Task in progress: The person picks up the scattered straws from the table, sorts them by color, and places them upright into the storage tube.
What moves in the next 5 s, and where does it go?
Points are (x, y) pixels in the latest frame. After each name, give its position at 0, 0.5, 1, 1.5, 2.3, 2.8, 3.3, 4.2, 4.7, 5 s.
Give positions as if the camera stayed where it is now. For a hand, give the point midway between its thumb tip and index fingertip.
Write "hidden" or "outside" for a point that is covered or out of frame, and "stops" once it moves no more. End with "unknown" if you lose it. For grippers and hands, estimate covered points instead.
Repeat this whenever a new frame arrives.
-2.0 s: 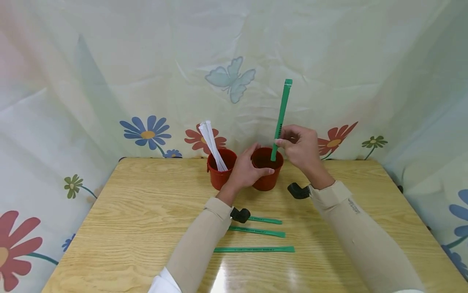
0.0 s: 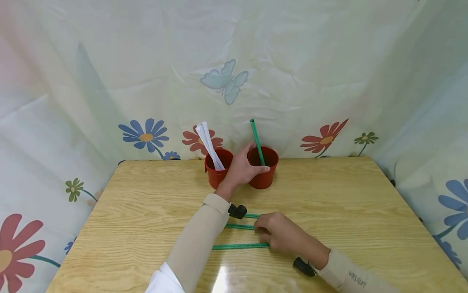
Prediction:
green wrapped straw: (250, 246) (248, 251) (267, 237) (281, 184) (276, 127) (272, 132) (267, 137) (258, 145) stops
right hand: (267, 236) (274, 250) (296, 241) (296, 203) (281, 147) (280, 148) unknown

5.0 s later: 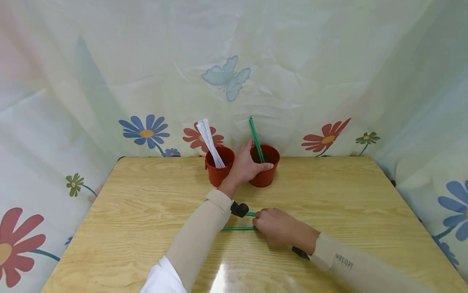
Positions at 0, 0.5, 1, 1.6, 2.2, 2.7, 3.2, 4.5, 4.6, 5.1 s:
green wrapped straw: (247, 229) (253, 235) (264, 216) (275, 167) (277, 122) (271, 120) (264, 144) stops
green wrapped straw: (249, 214) (249, 214) (249, 214) (249, 214) (249, 214) (249, 214) (249, 214) (249, 214) (248, 215) (259, 220)
right hand: (274, 230) (289, 233) (286, 223) (286, 191) (282, 151) (280, 144) (284, 158) (269, 216) (272, 218) (291, 222)

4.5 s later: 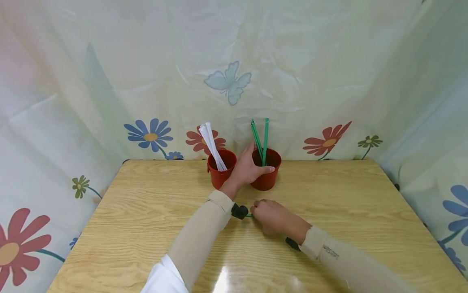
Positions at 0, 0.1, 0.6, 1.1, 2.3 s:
green wrapped straw: (249, 216) (249, 217) (259, 222) (271, 221) (279, 165)
right hand: (270, 219) (273, 220) (292, 224) (307, 223) (291, 184)

